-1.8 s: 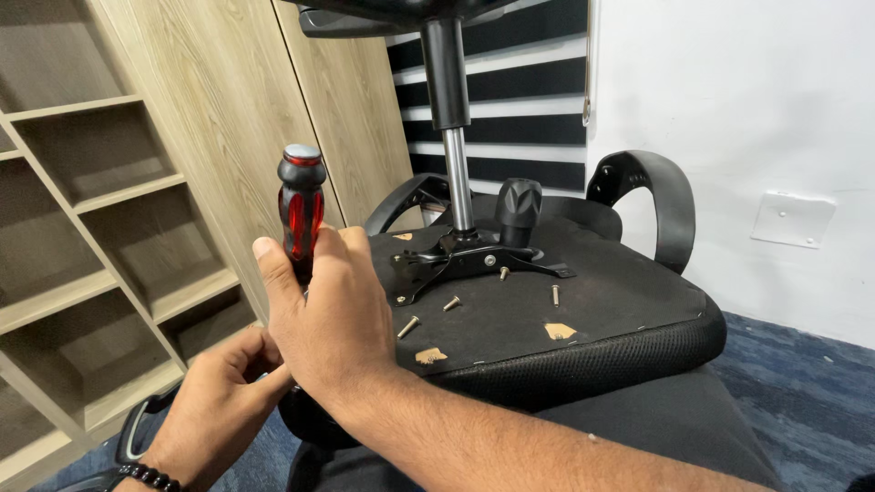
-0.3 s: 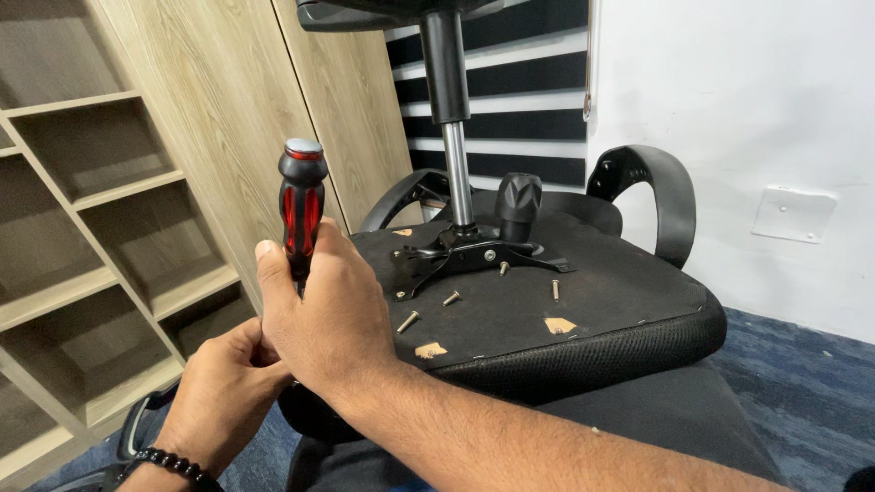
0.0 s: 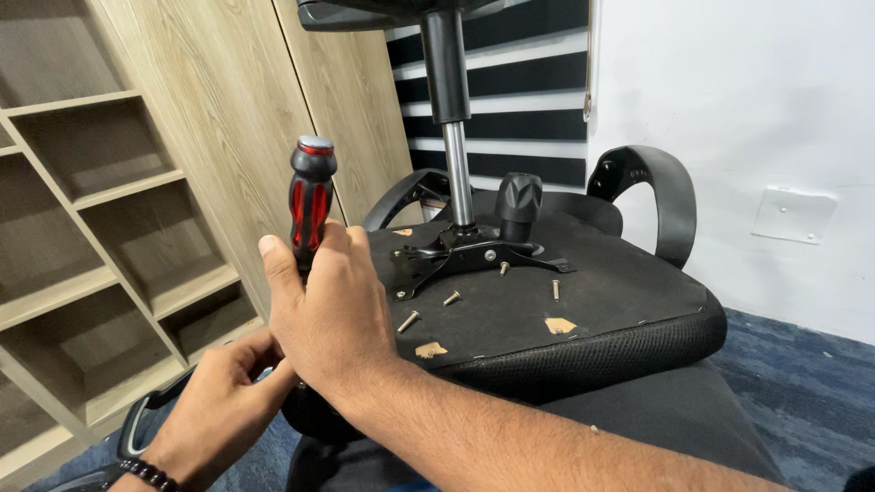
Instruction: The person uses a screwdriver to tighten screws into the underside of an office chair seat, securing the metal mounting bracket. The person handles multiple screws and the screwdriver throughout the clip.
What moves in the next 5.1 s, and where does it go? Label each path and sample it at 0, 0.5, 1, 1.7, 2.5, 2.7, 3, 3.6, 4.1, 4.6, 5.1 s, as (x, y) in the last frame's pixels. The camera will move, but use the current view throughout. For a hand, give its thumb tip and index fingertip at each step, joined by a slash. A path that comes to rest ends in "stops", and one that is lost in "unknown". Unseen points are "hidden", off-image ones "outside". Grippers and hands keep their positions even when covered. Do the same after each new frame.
red and black screwdriver: (308, 225) (303, 229) (322, 225) (363, 210) (458, 202) (481, 205) (486, 206) (478, 209) (468, 206) (431, 237) (397, 237)
left hand: (308, 354)/(311, 357) (303, 356)/(293, 366) (312, 342)/(313, 341) (381, 343)/(380, 324) (401, 340)/(399, 318) (411, 325)/(397, 304) (433, 304)/(427, 298) (420, 315)/(411, 288) (326, 300)/(323, 286) (399, 294)/(401, 283) (390, 304)/(391, 289)
right hand: (268, 244)/(304, 259) (261, 245)/(290, 276) (276, 223)/(297, 246) (368, 234)/(366, 200) (431, 204)/(441, 204) (452, 190)/(454, 217) (457, 188)/(456, 220) (454, 194)/(455, 228) (435, 202)/(439, 214) (396, 236)/(402, 253) (376, 251)/(395, 231)

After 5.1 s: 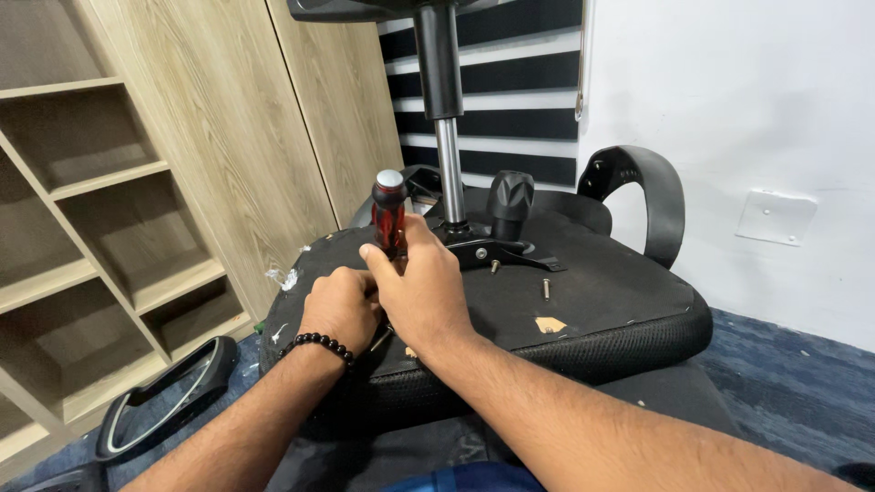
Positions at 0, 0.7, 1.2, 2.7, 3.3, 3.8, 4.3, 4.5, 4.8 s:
red and black screwdriver: (390, 235) (381, 232) (389, 223) (385, 216) (399, 214) (392, 213) (368, 217) (380, 211) (394, 212)
left hand: (381, 302)/(381, 288) (379, 297)/(379, 284) (385, 291)/(387, 275) (384, 282)/(383, 277) (391, 280)/(392, 274) (383, 282)/(385, 274) (381, 278)/(378, 277) (389, 283)/(382, 276) (388, 283)/(386, 276)
right hand: (368, 249)/(387, 229) (363, 250)/(376, 239) (368, 234)/(384, 230) (382, 252)/(391, 250) (396, 249)/(390, 253) (386, 254)/(389, 248) (375, 254)/(390, 241) (373, 241)/(392, 240) (387, 245)/(398, 244)

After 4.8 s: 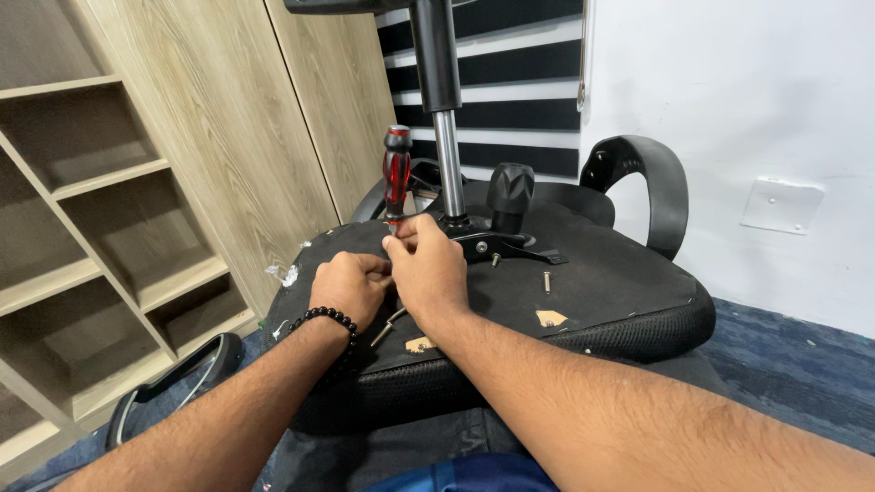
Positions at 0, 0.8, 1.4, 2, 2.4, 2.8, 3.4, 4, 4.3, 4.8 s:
red and black screwdriver: (394, 204) (369, 208) (381, 209) (404, 204) (394, 207) (397, 208) (397, 213) (372, 210) (381, 206) (380, 208)
right hand: (387, 237)/(398, 236) (378, 246)/(383, 244) (381, 245)/(382, 257) (394, 242)/(399, 257) (387, 245)/(389, 251) (392, 244)/(396, 253) (385, 247)/(403, 248) (379, 246)/(380, 250) (384, 244)/(384, 252) (382, 220)/(389, 199)

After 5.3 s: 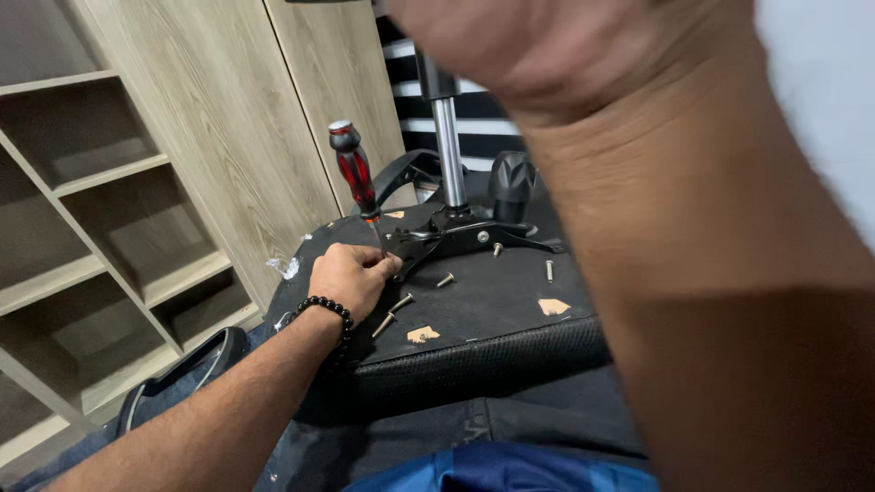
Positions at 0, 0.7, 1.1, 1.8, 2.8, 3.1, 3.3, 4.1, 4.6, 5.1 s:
red and black screwdriver: (366, 201) (365, 201) (366, 203) (367, 201) (368, 191) (380, 196) (387, 194) (383, 194) (395, 194) (390, 193)
right hand: outside outside/(637, 3) (502, 17)/(472, 20) (363, 222)/(376, 205) (365, 216)/(376, 203) (375, 226)/(389, 229) (384, 223)/(390, 231) stops

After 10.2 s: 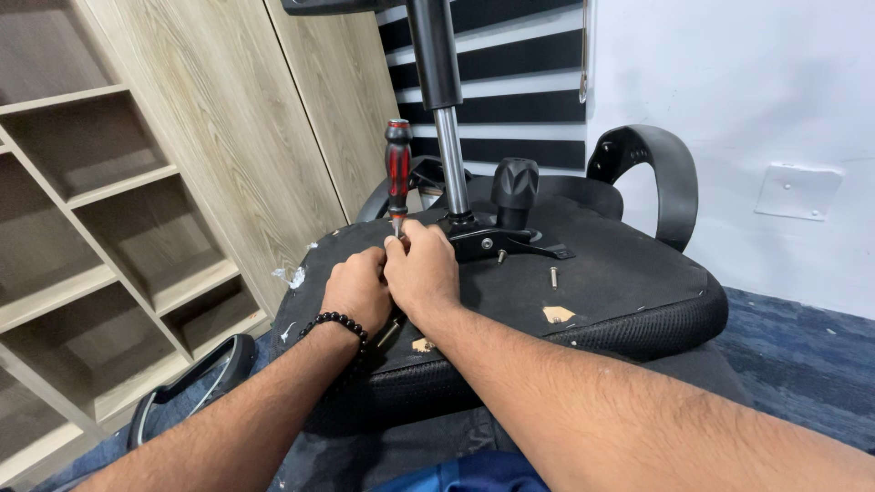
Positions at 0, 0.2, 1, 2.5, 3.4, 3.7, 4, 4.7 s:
red and black screwdriver: (398, 201) (392, 201) (388, 201) (371, 204) (393, 203) (383, 203) stops
right hand: (391, 240)/(399, 245) (390, 239)/(396, 241) (389, 238)/(399, 226) (379, 240)/(391, 231) (386, 237)/(396, 241) (383, 243)/(397, 235) (388, 240)/(400, 239) (386, 236)/(393, 236)

